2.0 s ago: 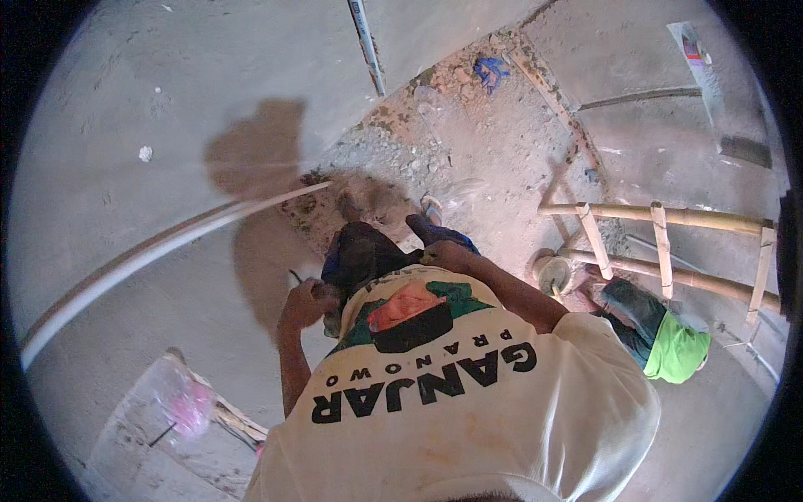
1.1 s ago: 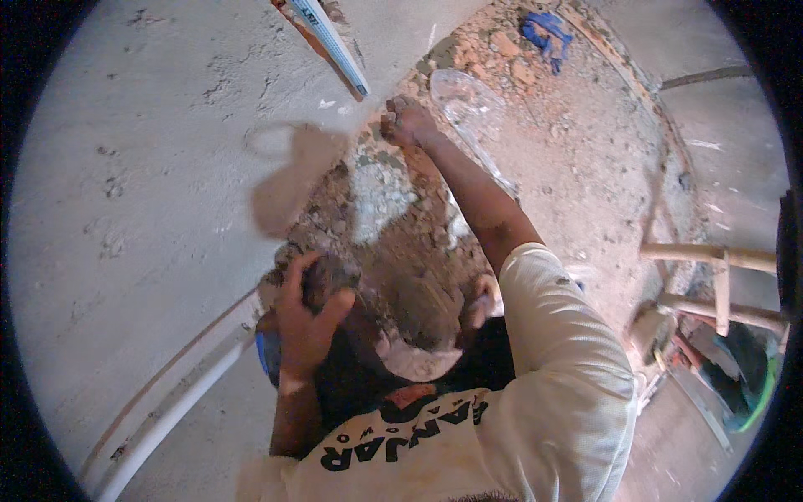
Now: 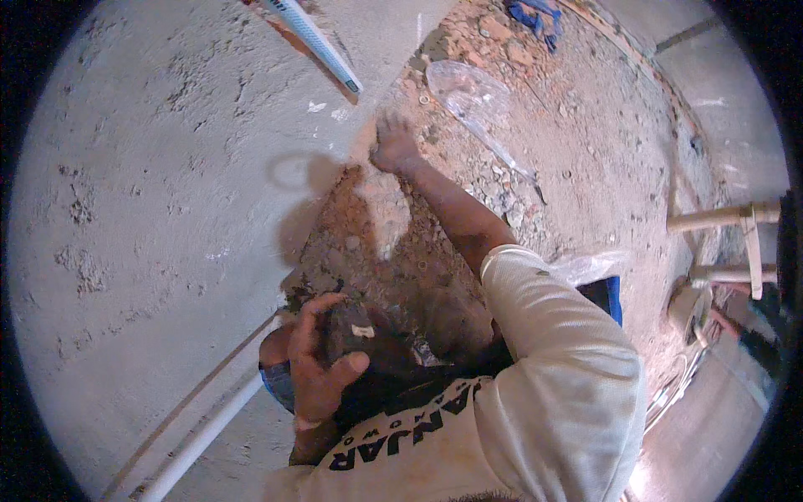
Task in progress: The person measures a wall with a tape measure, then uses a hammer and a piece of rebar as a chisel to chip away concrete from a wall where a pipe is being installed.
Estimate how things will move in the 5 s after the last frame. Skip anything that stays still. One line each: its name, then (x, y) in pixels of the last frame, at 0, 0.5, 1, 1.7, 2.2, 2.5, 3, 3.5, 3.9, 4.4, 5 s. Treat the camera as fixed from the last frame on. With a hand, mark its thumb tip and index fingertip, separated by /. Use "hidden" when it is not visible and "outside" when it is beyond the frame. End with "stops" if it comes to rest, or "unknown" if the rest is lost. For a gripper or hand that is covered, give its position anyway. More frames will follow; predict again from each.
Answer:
tape measure with wrist strap: (348, 330) (335, 318) (323, 298) (292, 238) (273, 222) (136, 258) (23, 264) (73, 104) (102, 70) (117, 56) (115, 54)
left hand: (368, 355)/(337, 298) (336, 337)/(332, 290) (330, 312)/(326, 276) (293, 220)/(283, 197) (312, 241)/(279, 212) (163, 278)/(130, 251) unknown
right hand: (376, 144)/(380, 115) (364, 180)/(368, 158) (356, 189)/(362, 187) (310, 210)/(292, 201) (318, 203)/(306, 198) (384, 155)/(378, 146) (388, 122)/(383, 129) (367, 125)/(361, 125) (359, 118)/(355, 120) stops

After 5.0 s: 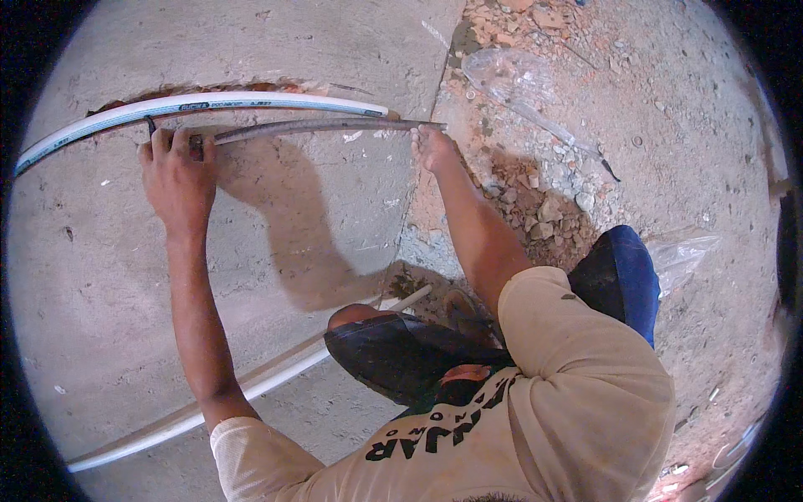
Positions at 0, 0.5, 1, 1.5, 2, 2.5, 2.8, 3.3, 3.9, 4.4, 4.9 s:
tape measure with wrist strap: (194, 147) (194, 147) (193, 152) (212, 190) (301, 230) (300, 287) (302, 332) (312, 424) (674, 343) stops
rebar chisel: hidden hidden hidden hidden hidden hidden (567, 457) (567, 457) hidden hidden (673, 240)
left hand: (201, 139)/(184, 132) (202, 140)/(184, 132) (202, 143)/(186, 139) (225, 179)/(202, 177) (318, 227)/(307, 225) (308, 393)/(313, 377) (307, 401)/(306, 383) (360, 408)/(337, 394) (667, 353)/(670, 332) (648, 405)/(666, 394) (655, 244)/(661, 232)
right hand: (421, 127)/(419, 128) (421, 127)/(418, 128) (428, 130)/(419, 134) (440, 121)/(438, 125) (420, 210)/(423, 204) (608, 474)/(616, 460) outside outside (559, 425)/(554, 430) (605, 430)/(605, 434) (584, 479)/(592, 480)

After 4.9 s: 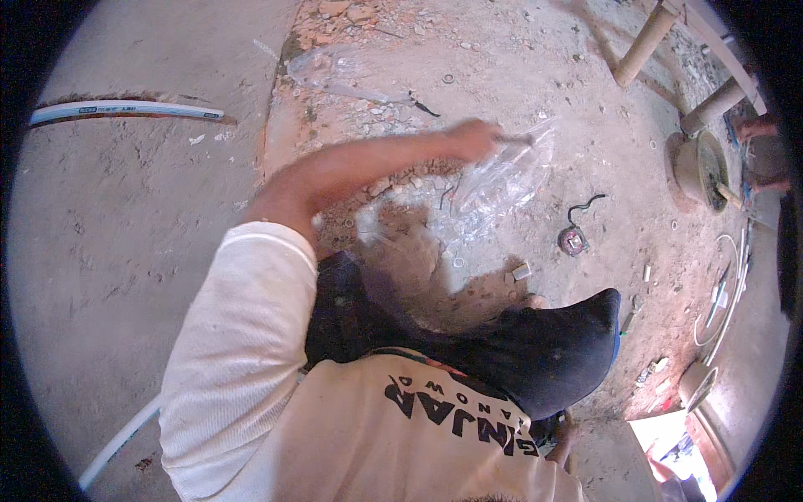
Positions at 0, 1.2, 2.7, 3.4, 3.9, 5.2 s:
wooden-handled hammer: hidden (530, 128) (320, 132) (351, 99) (367, 104) (350, 141)
rebar chisel: (508, 139) (325, 136) (317, 118) (328, 112) stops
left hand: (493, 152)/(497, 142) (318, 146)/(322, 135) (327, 115)/(322, 105) (332, 110)/(328, 106) (331, 114)/(329, 108) (337, 117)/(329, 110)
right hand: (561, 421)/(572, 417) (570, 151)/(579, 167) (347, 146)/(363, 125) (379, 112)/(386, 110) (382, 118)/(394, 112) (359, 150)/(367, 145)

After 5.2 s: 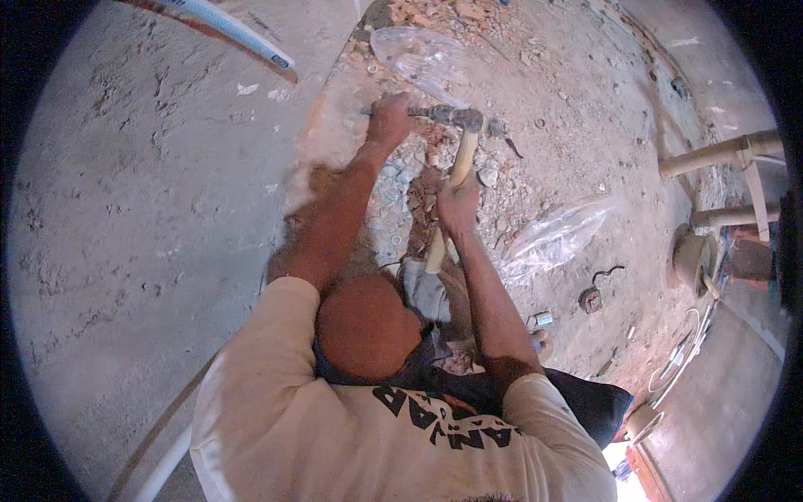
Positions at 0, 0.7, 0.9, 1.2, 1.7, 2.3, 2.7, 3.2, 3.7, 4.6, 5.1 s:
wooden-handled hammer: (460, 168) (503, 172) (473, 178) (509, 180) (498, 187) (467, 184) (494, 187) stops
rebar chisel: (404, 112) (407, 114) (408, 115) (407, 114) (406, 118) (405, 122) (404, 120) (393, 120) (427, 116) (455, 155) (443, 159)
flat pale concrete chunk: hidden hidden hidden hidden hidden hidden hidden hidden (399, 74) (468, 113) (468, 113)
left hand: (414, 116)/(408, 105) (415, 121)/(407, 107) (416, 122)/(408, 110) (415, 121)/(407, 105) (417, 126)/(401, 100) (418, 130)/(398, 98) (377, 113)/(365, 88) (359, 107)/(348, 88) (392, 90)/(380, 72) (370, 117)/(354, 96) (362, 122)/(346, 104)
right hand: (448, 173)/(457, 169) (480, 173)/(489, 168) (464, 174)/(472, 172) (479, 178)/(483, 179) (468, 181)/(473, 182) (450, 186)/(453, 186) (479, 185)/(481, 189) (417, 134)/(425, 121) (433, 127)/(441, 131) (473, 184)/(477, 191) (464, 185)/(470, 192)

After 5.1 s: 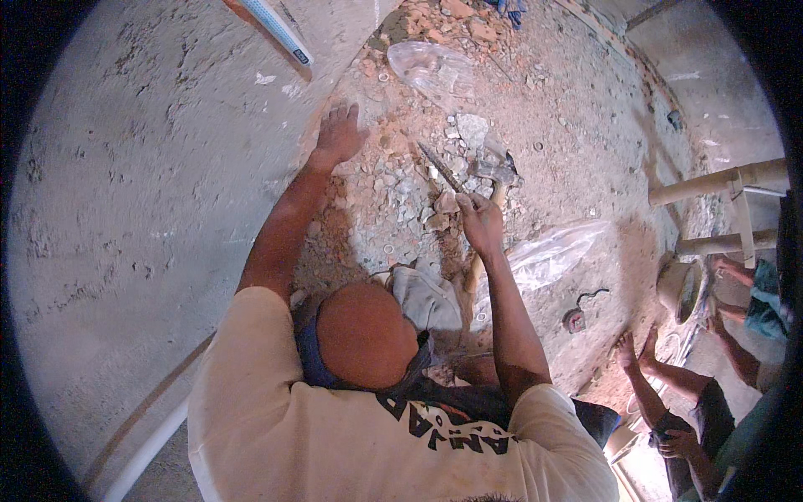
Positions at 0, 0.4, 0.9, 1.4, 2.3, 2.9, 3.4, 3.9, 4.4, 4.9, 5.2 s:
wooden-handled hammer: (494, 205) (494, 205) (494, 205) (494, 205) (500, 219) (536, 193) (690, 272) (716, 332) (724, 226) hidden hidden
rebar chisel: (443, 171) (450, 173) (445, 173) (456, 188) (453, 189) (392, 81) outside outside outside outside outside
left hand: (366, 126)/(353, 107) (361, 132)/(348, 113) (366, 130)/(353, 110) (400, 166)/(392, 146) (468, 223)/(476, 217) (397, 74)/(394, 63) outside outside outside outside outside
right hand: (461, 197)/(465, 205) (466, 200)/(470, 204) (462, 197)/(467, 201) (529, 269)/(537, 254) (480, 237)/(494, 231) (527, 225)/(530, 229) (538, 216)/(534, 209) (552, 228)/(551, 223) (545, 194)/(544, 176) (675, 8)/(659, 10) unknown

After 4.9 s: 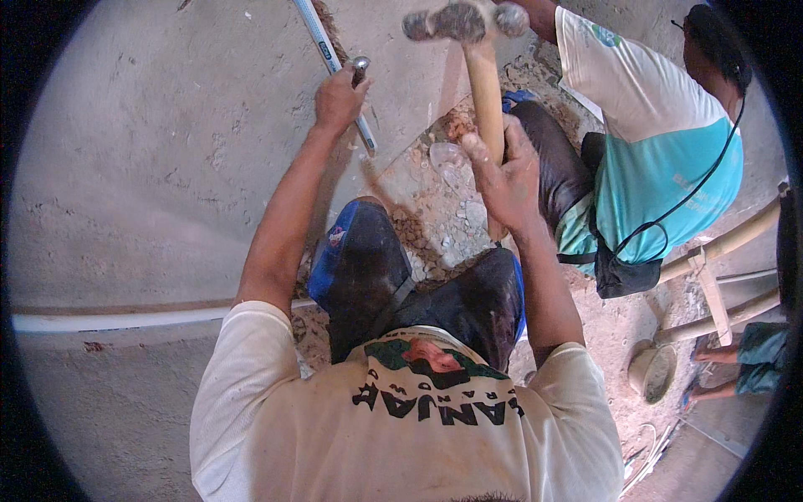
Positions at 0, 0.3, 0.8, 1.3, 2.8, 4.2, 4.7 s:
wooden-handled hammer: (486, 94) (544, 37) (545, 30) hidden (444, 47) (436, 70) (468, 51)
right hand: (472, 139)/(486, 138) (465, 75)/(487, 72) (470, 41)/(491, 31) (472, 38)/(484, 19) (449, 77)/(465, 80) (430, 89)/(446, 85) (428, 83)/(453, 75)

